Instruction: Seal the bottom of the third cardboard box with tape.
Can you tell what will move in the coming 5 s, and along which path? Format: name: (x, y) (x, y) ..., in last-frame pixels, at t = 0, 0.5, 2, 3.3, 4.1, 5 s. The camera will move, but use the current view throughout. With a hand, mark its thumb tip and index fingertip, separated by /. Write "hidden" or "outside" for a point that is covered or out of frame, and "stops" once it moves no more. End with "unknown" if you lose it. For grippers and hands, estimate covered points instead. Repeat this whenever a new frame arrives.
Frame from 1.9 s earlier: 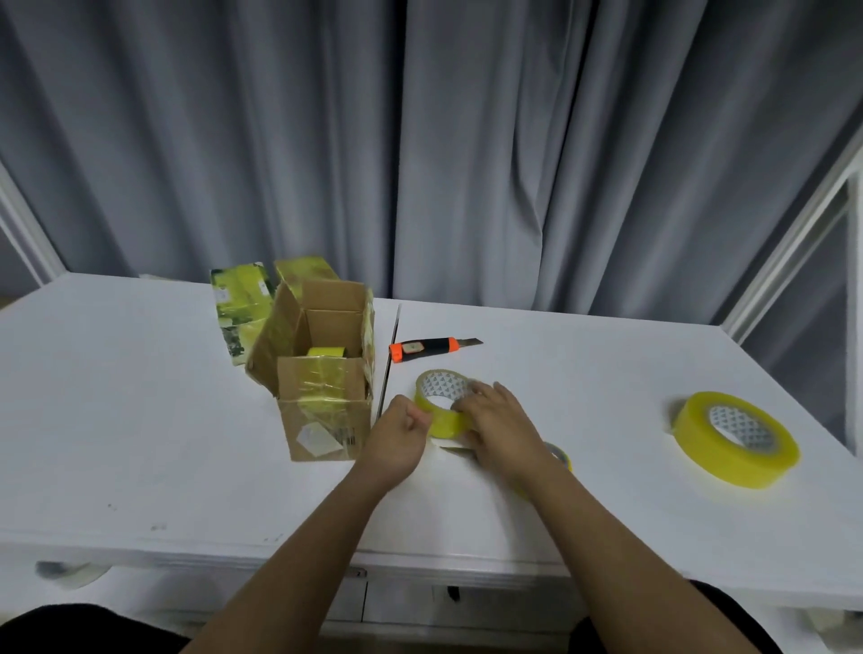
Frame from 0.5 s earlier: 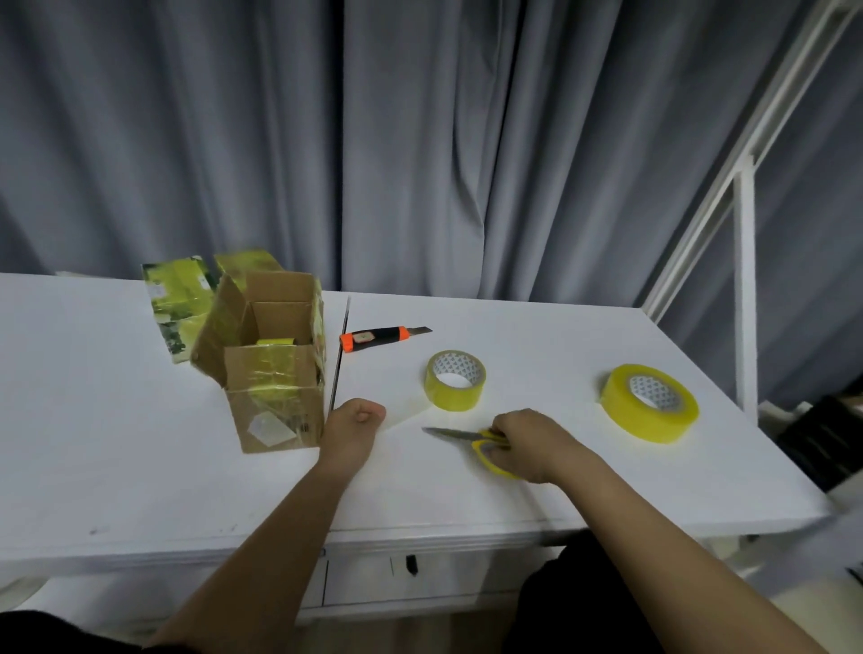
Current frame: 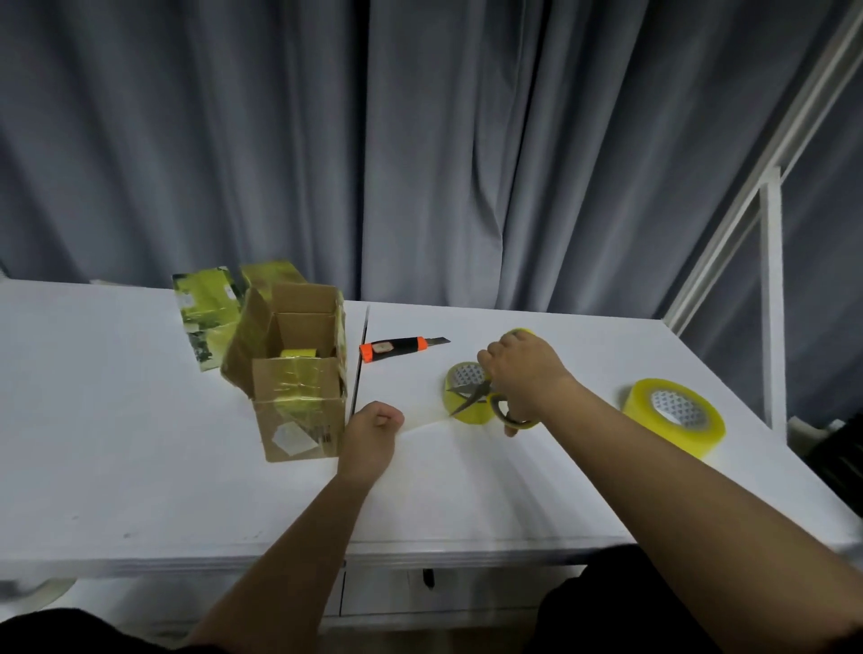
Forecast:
yellow-handled scissors: (494, 390) (470, 393) (473, 421) (395, 457) stops
strip of clear tape: (422, 415) (420, 410) (370, 413) (282, 347) (290, 352) (294, 355)
left hand: (396, 418)/(401, 422) (397, 406)/(401, 409) (372, 388)/(368, 386) (261, 377)/(267, 310) (270, 372)/(289, 340) (284, 385)/(301, 341)
right hand: (496, 405)/(482, 353) (474, 391)/(457, 358) (465, 489)/(457, 462) (288, 360)/(300, 339) (290, 380)/(302, 340) (308, 375)/(306, 332)

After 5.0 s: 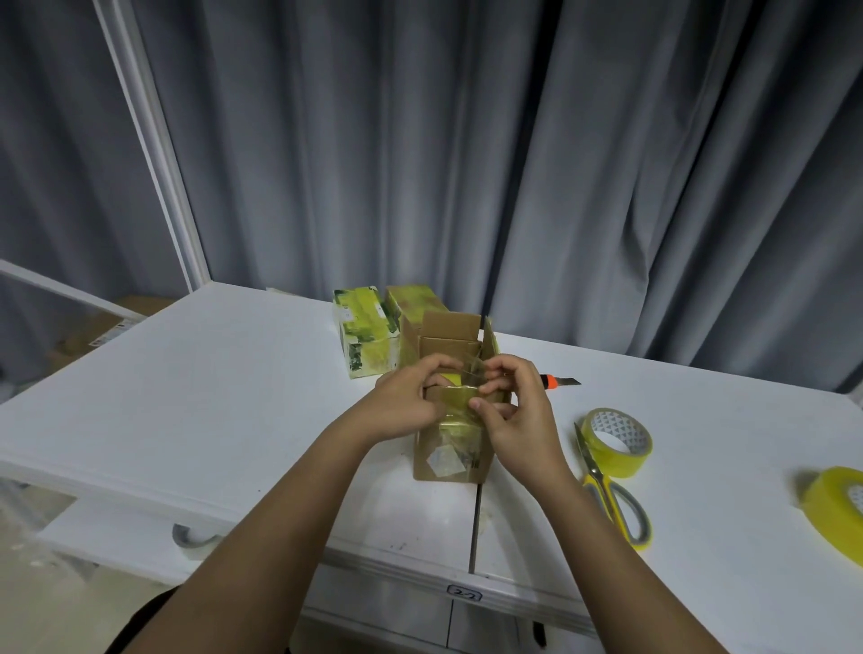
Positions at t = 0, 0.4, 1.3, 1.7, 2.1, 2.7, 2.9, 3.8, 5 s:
brown cardboard box with printed lettering: (453, 405) (452, 403) (456, 401) (456, 405) (457, 402) (456, 405) (458, 404) (478, 421) (485, 429)
strip of clear tape: (462, 382) (463, 385) (464, 396) (473, 397) (469, 381) (466, 382) (470, 401) hidden hidden
left hand: (450, 408)/(466, 368) (475, 390)/(464, 366) (462, 378)/(447, 367) (464, 377)/(453, 362) (475, 381)/(458, 354) (459, 417)/(467, 391) (456, 418)/(457, 409) (457, 427)/(461, 431) (476, 422)/(455, 407)
right hand: (471, 402)/(483, 363) (474, 395)/(480, 360) (457, 428)/(439, 418) (499, 416)/(497, 407) (474, 398)/(480, 392) (475, 398)/(483, 402) (475, 404)/(481, 407) (522, 431)/(503, 399) (540, 416)/(546, 395)

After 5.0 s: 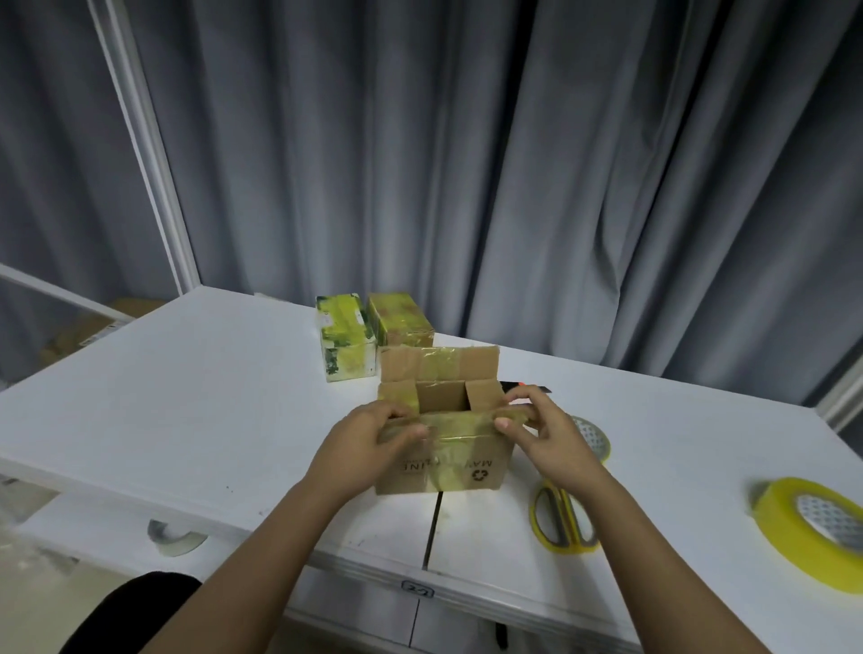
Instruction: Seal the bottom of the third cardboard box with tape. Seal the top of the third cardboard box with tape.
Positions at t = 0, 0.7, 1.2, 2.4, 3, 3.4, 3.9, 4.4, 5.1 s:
brown cardboard box with printed lettering: (444, 432) (436, 430) (437, 432) (434, 419) stops
small yellow tape roll: (583, 445) (583, 445) (583, 445) (583, 445) (579, 453) (570, 447) (571, 447) (602, 393) (472, 395)
yellow-handled scissors: (561, 504) (561, 504) (561, 504) (555, 485) (599, 500) (605, 535) (591, 521) stops
left hand: (429, 424)/(415, 410) (412, 404)/(416, 329) (456, 444)/(439, 370) (456, 421)/(456, 365) (546, 441)/(583, 434) (552, 443)/(566, 444) (556, 463)/(541, 433) (563, 381)/(564, 400) (454, 319)/(450, 330)
right hand: (494, 421)/(500, 400) (467, 408)/(460, 382) (466, 398)/(463, 393) (553, 494)/(566, 495) (613, 499)/(616, 487) (613, 545)/(622, 521) (597, 464)/(578, 460) (576, 415)/(580, 412) (490, 386)/(487, 352)

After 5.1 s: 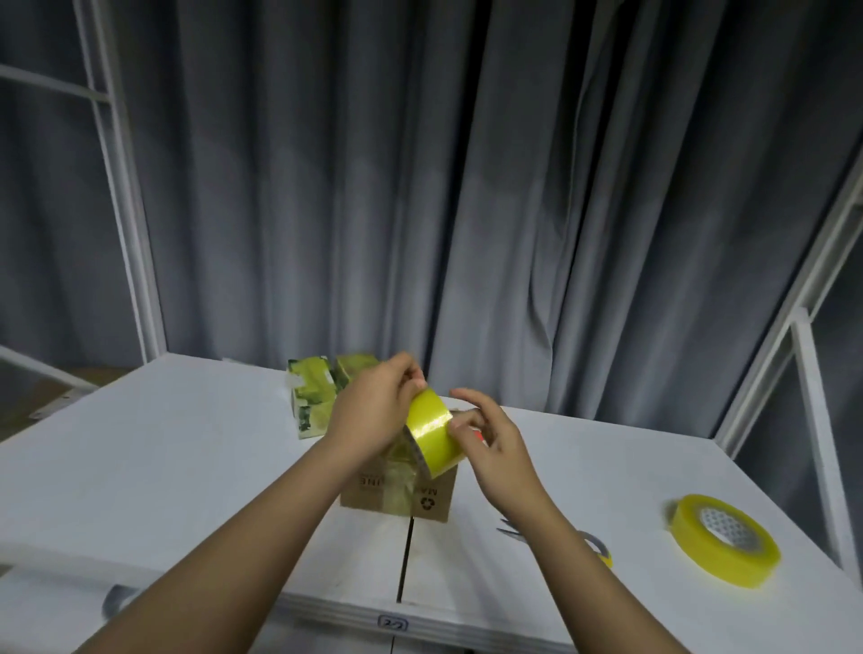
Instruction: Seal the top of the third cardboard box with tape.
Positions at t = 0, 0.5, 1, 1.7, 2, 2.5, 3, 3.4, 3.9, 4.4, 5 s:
small yellow tape roll: (434, 433) (443, 444) (473, 397) (430, 398) (422, 406) (420, 413) (413, 412) (401, 408) (391, 407) stops
left hand: (418, 373)/(416, 381) (402, 380)/(403, 389) (381, 373)/(384, 338) (387, 435)/(378, 401) (385, 431)/(376, 403) (383, 439)/(373, 414) (346, 401)/(342, 415) (338, 410)/(335, 422) (332, 420)/(330, 431) (345, 433)/(340, 449) (333, 404)/(347, 400)
right hand: (448, 422)/(444, 396) (435, 413)/(450, 380) (450, 373)/(458, 383) (400, 378)/(405, 382) (391, 387)/(398, 389) (389, 389)/(395, 393) (372, 390)/(385, 363) (387, 378)/(398, 399) (370, 379)/(386, 394) (366, 381)/(380, 399) (366, 383)/(378, 398)

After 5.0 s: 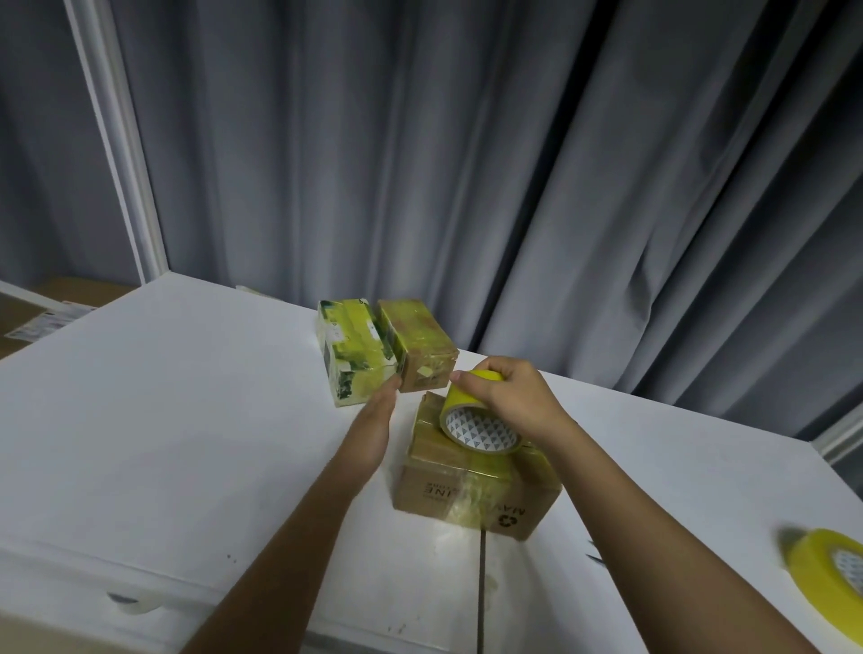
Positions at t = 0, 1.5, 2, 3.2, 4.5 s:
brown cardboard box with printed lettering: (476, 468) (484, 466) (483, 465) (488, 456) (516, 430)
small yellow tape roll: (481, 413) (610, 461) (594, 484) (592, 505) (535, 552)
left hand: (395, 384)/(410, 375) (478, 465)/(467, 399) (475, 468)/(466, 398) (520, 482)/(540, 434) (547, 461)/(524, 415)
right hand: (451, 367)/(465, 389) (553, 413)/(569, 432) (538, 438)/(554, 454) (592, 458)/(597, 459) (555, 506)/(541, 507)

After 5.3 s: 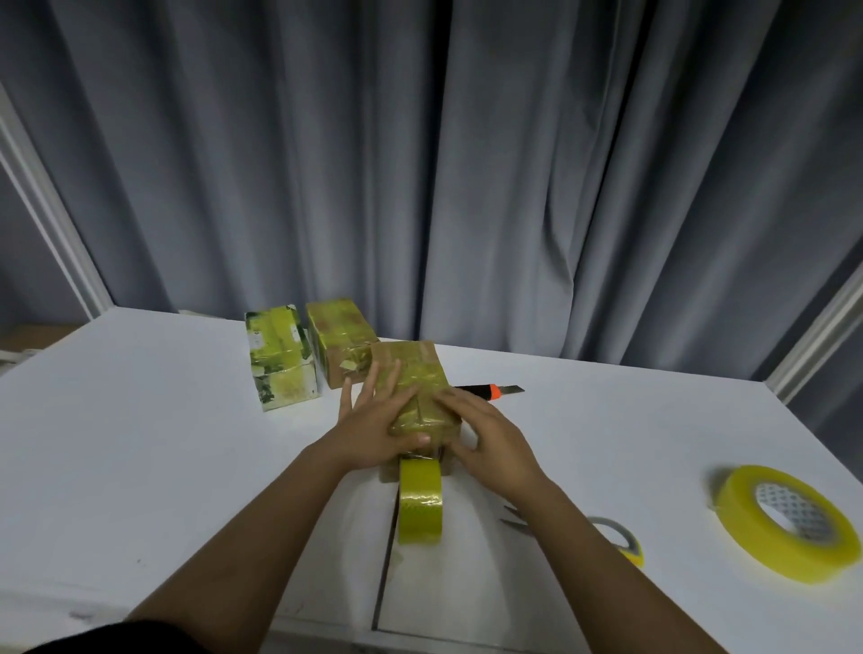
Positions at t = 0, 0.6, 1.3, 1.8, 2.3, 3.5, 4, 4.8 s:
brown cardboard box with printed lettering: (414, 405) (418, 415) (394, 428) stops
small yellow tape roll: (419, 499) (420, 503) (347, 520) (336, 531) (335, 532) (338, 528) (322, 549) (247, 516)
yellow-handled scissors: (577, 537) (577, 548) (371, 412) (373, 402) (430, 541) (404, 510) (419, 528) (400, 567)
left hand: (432, 436)/(421, 374) (415, 474)/(408, 486) (330, 507)/(334, 511) (316, 514)/(323, 516) (315, 516)/(326, 504) (337, 473)/(343, 471) (318, 493)/(332, 485) (266, 512)/(245, 445)
right hand: (445, 433)/(436, 393) (575, 554)/(593, 541) (372, 421)/(388, 397) (370, 412)/(392, 393) (409, 554)/(458, 556) (385, 522)/(428, 513) (421, 533)/(445, 529) (274, 479)/(258, 489)

